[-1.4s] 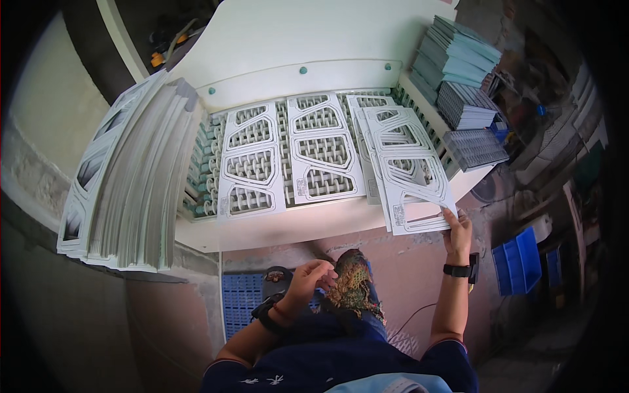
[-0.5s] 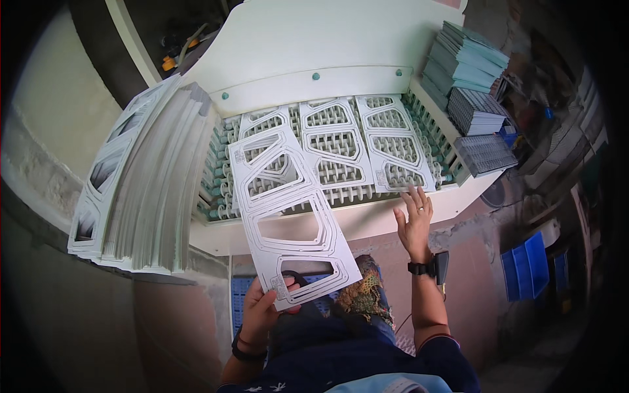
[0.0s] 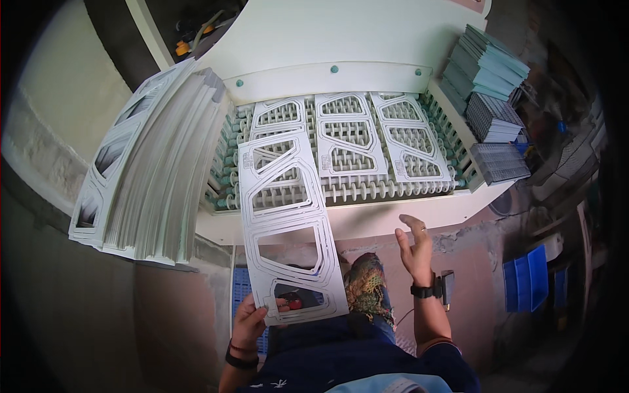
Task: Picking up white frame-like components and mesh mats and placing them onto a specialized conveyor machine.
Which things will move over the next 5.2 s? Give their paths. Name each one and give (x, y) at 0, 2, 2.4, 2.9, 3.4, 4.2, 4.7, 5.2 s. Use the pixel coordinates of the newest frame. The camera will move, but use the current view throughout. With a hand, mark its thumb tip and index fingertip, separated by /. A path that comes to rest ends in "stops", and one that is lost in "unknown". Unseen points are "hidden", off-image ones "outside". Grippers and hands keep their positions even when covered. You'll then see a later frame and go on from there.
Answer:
white cut-out frame panel: (287, 221) (274, 230) (276, 231) (269, 225) (270, 213) (255, 196) stops
white cut-out frame panel: (290, 220) (368, 200) (364, 213) (355, 213) (354, 204) (336, 191) stops
left hand: (263, 309)/(269, 292) (254, 306)/(262, 293) (254, 308)/(262, 294) (243, 300)/(252, 288) (240, 285)/(249, 272) (228, 287)/(238, 276) (142, 378)/(141, 384) (51, 296)/(44, 291)
right hand: (396, 233)/(401, 219) (422, 269)/(412, 270) (420, 274)/(410, 278) (410, 277)/(400, 279) (411, 265)/(398, 264) (446, 267)/(435, 265) unknown

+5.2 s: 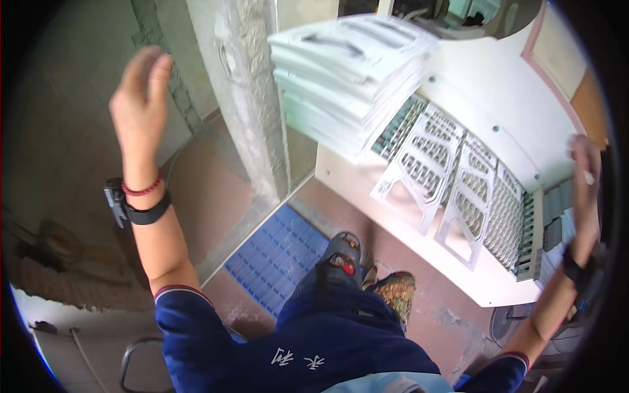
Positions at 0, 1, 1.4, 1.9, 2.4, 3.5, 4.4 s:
bunch of white cut-out frame panels: hidden (389, 41) (411, 56) (233, 147) (324, 183) (336, 172) (229, 187)
left hand: (161, 65)/(148, 58) (336, 90)/(313, 54) (370, 161)/(354, 108) (309, 229)/(300, 214) (383, 213)/(392, 208) (399, 203)/(400, 195) (325, 228)/(308, 214)
right hand: (530, 131)/(529, 124) (434, 76)/(427, 99) (475, 110)/(457, 112) (362, 202)/(369, 190) (362, 189)/(369, 189) (382, 186)/(385, 179) (356, 245)/(362, 235)

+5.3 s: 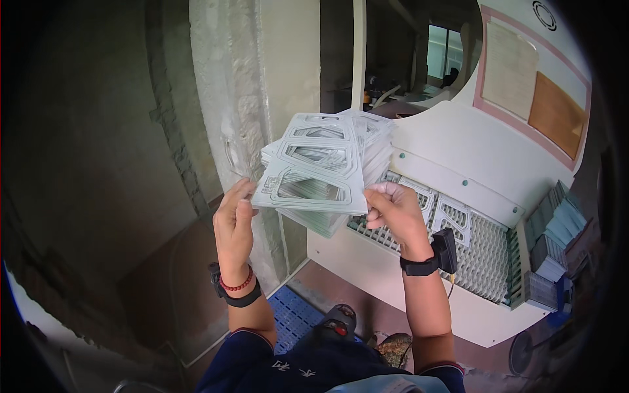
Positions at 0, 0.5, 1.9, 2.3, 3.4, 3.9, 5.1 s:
white cut-out frame panel: hidden (373, 176) (477, 238) (486, 215) stops
white cut-out frame panel: hidden hidden hidden hidden hidden (317, 155) (462, 248)
white cut-out frame panel: hidden hidden (329, 166) (329, 166) (329, 166) (330, 165) (466, 241)
left hand: (249, 194)/(251, 181) (282, 258)/(252, 226) (273, 248)/(274, 244) (226, 223)/(220, 211) (220, 153)/(220, 150) (278, 228)/(264, 192) (399, 273)/(416, 287)
right hand: (367, 188)/(365, 196) (441, 197)/(435, 211) (478, 266)/(488, 258) (514, 239)/(518, 233) (513, 209)/(517, 202) (381, 189)/(388, 206) (481, 325)/(478, 323)

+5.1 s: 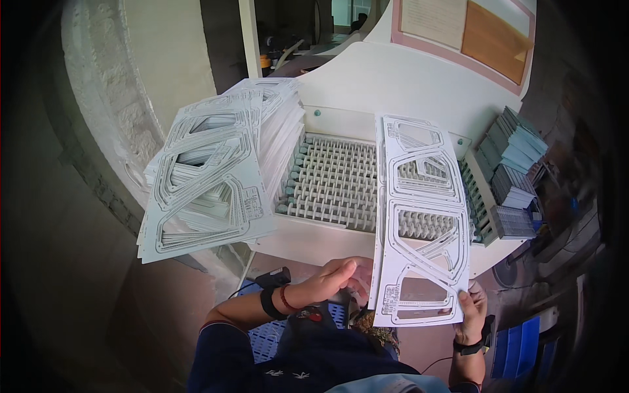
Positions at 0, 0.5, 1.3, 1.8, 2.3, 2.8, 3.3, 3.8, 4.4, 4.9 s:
bunch of white cut-out frame panels: (206, 169) (206, 169) (206, 169) (206, 169) (211, 173) (181, 176) (183, 180) (226, 158) (228, 156) (195, 167)
white cut-out frame panel: (418, 211) (345, 223) (342, 203) (342, 197) (339, 181) stops
white cut-out frame panel: (424, 211) (345, 226) (401, 217) (399, 209) (401, 187) stops
white cut-out frame panel: hidden hidden hidden hidden (212, 174) (202, 167) (311, 173) (448, 202) (446, 199) (438, 180)
left hand: (351, 262)/(376, 269) (296, 274)/(314, 272) (292, 252)/(303, 257) (294, 238)/(305, 241) (197, 249)/(196, 238) (164, 263)/(155, 235) (177, 283)/(150, 252) (141, 266)/(128, 239) (140, 258)/(128, 235) (164, 256)/(147, 232)
right hand: (464, 290)/(460, 286) (378, 276)/(375, 275) (429, 267)/(423, 267) (427, 257)/(419, 256) (474, 255)/(470, 252) (309, 192)/(309, 198) (410, 195)/(402, 209) (482, 245)/(476, 249) (447, 248)/(454, 241) (436, 211)/(440, 206)

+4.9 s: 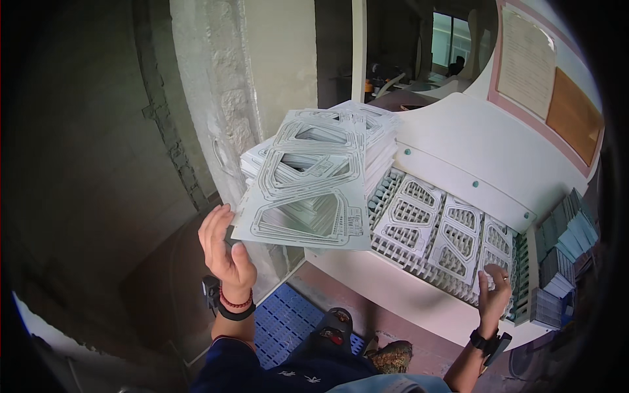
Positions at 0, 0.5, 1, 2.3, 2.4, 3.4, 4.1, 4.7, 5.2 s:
bunch of white cut-out frame panels: (310, 177) (322, 174) (363, 189) (399, 275) (399, 275) (397, 266) (397, 250) (394, 242) (394, 242)
white cut-out frame panel: hidden (322, 174) (357, 190) (403, 273) (403, 274) (447, 285) (449, 269) stops
left hand: (240, 240)/(229, 213) (278, 257)/(264, 226) (310, 297)/(305, 258) (331, 324)/(340, 327) (330, 324)/(340, 328) (325, 311)/(331, 317) (325, 293)/(329, 299) (280, 258)/(284, 255) (245, 158)/(232, 145)
right hand: (483, 275)/(489, 270) (384, 196)/(385, 207) (435, 232)/(427, 234) (392, 345)/(389, 338) (392, 345)/(389, 338) (443, 357)/(435, 361) (445, 340)/(436, 343) (491, 350)/(488, 347) (521, 289)/(519, 288)

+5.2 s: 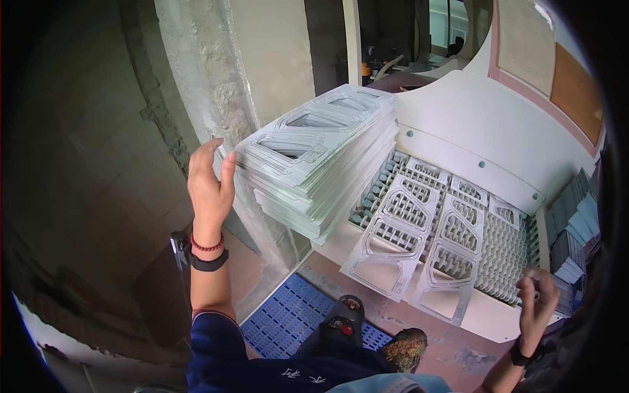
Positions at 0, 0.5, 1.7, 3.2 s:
white cut-out frame panel: (453, 255) (453, 255) (429, 277) (452, 222)
left hand: (231, 154)/(218, 142) (234, 242)/(222, 224) (259, 383)/(252, 384) (279, 346)/(278, 344)
right hand: (529, 278)/(527, 276) (430, 334)/(434, 319) (422, 342)/(418, 342) (443, 272)/(462, 258)

